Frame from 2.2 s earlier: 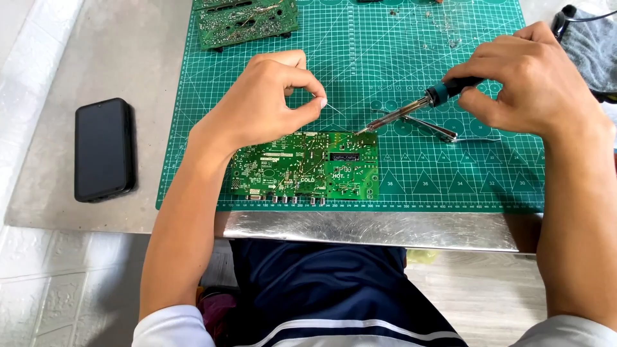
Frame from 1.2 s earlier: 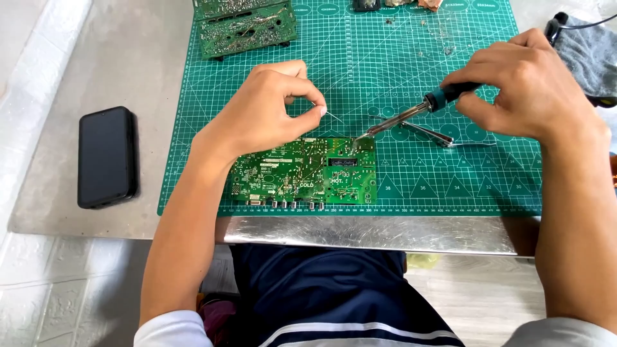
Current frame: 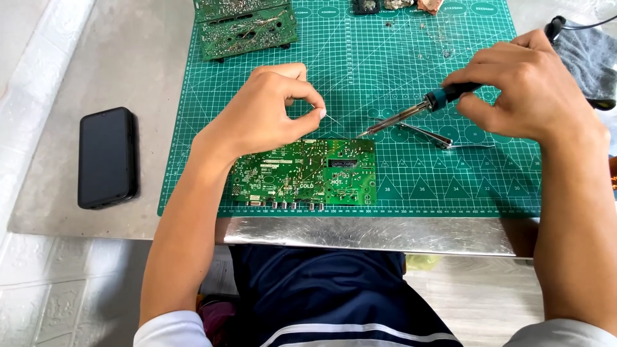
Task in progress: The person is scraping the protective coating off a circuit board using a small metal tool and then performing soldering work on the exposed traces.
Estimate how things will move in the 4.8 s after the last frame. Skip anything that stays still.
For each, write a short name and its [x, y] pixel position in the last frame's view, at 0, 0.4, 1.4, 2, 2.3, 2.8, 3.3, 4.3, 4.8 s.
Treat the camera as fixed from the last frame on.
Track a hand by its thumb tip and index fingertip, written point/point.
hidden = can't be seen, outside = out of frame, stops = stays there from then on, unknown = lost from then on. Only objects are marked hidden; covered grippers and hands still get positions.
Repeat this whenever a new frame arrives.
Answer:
teal and black soldering iron: [439, 98] [433, 101] [480, 33] [481, 39] stops
coiled silver solder wire: [328, 116] [320, 102] hidden [230, 89] stops
metal tweezers: [429, 136] [429, 136] [429, 136] [417, 126] [404, 116] [399, 122] [397, 124] stops
left hand: [322, 113]/[323, 118] [312, 98]/[309, 108] [288, 79]/[290, 64] [336, 125]/[340, 119] [335, 134]/[333, 140] [340, 132]/[327, 145] [337, 141]/[324, 146] [333, 143]/[323, 145] [332, 142]/[321, 143]
right hand: [466, 96]/[452, 85] [459, 98]/[446, 91] [485, 46]/[497, 29] [409, 137]/[412, 117] [410, 126]/[396, 112] [379, 121]/[406, 140] [371, 122]/[405, 140] [366, 121]/[396, 139] [366, 123]/[399, 140]

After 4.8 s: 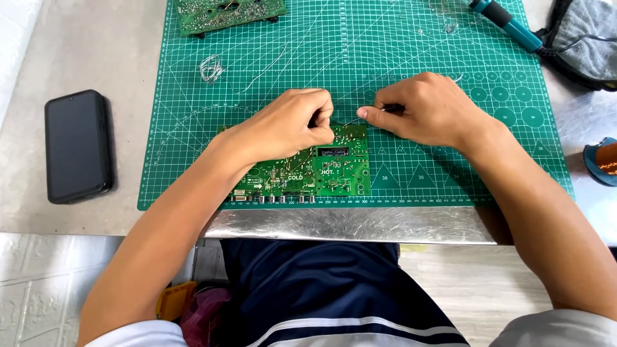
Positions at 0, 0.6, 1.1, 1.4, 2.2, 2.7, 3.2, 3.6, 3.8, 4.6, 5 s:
metal tweezers: [393, 108] [393, 111] [364, 111] [355, 120] stops
left hand: [326, 129]/[313, 130] [328, 129]/[313, 132] [336, 122]/[319, 131] [336, 128]/[320, 134] [336, 134]/[320, 136] stops
right hand: [363, 107]/[398, 126] [362, 110]/[384, 122] [368, 98]/[397, 125] stops

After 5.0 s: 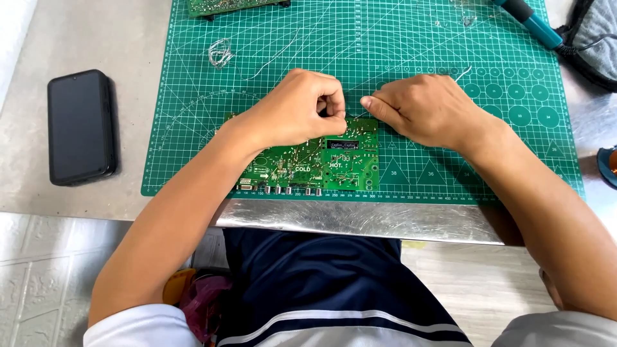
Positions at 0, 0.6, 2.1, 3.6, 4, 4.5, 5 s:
metal tweezers: [362, 114] [365, 112] [368, 108] [387, 124] [383, 133] [381, 123] [388, 113]
left hand: [350, 126]/[331, 125] [349, 125]/[332, 126] [332, 114]/[332, 125] [342, 128]/[346, 124] [337, 130]/[351, 134] [337, 128]/[344, 135] [335, 123]/[346, 119]
right hand: [366, 97]/[409, 120] [368, 93]/[409, 121] [377, 98]/[401, 124] [374, 128]/[367, 125] [374, 129]/[372, 130] [375, 119]/[388, 125] [377, 122]/[380, 116]

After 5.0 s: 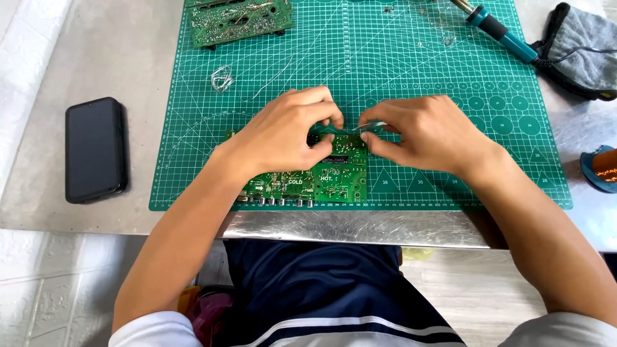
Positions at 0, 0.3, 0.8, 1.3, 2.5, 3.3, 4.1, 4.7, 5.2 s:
metal tweezers: [374, 125] [362, 138] [365, 124] [378, 138] [396, 139] [389, 140] [393, 131] [391, 131] [396, 126]
green circuit board marked COLD and HOT: [293, 172] [293, 172] [293, 172] [296, 163] [332, 117] [330, 101] stops
left hand: [326, 136]/[335, 132] [331, 148]/[330, 137] [332, 145]/[329, 138] [307, 214]/[342, 135] [298, 150]/[324, 103] [355, 159]/[352, 156] [362, 145]/[358, 148] stops
right hand: [365, 133]/[367, 128] [358, 136]/[366, 137] [361, 124]/[364, 124] [364, 149]/[363, 143] [379, 152]/[387, 168] [370, 157]/[372, 161] [371, 148]/[385, 151] [368, 147]/[378, 146] [374, 143]/[386, 143]

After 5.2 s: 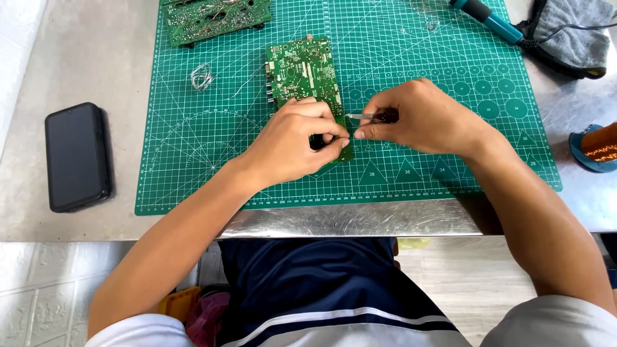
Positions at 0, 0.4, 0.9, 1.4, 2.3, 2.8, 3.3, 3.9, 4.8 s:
metal tweezers: [377, 117] [374, 121] [375, 121] [374, 122] [378, 117] [387, 134] [386, 135] stops
right hand: [355, 135]/[369, 135] [354, 137]/[363, 138] [354, 140]/[364, 137] [352, 141]/[364, 136] [357, 136]/[369, 131] [372, 146]/[364, 140] [367, 148]/[359, 143] [367, 148]/[358, 143] [371, 145]/[362, 138]

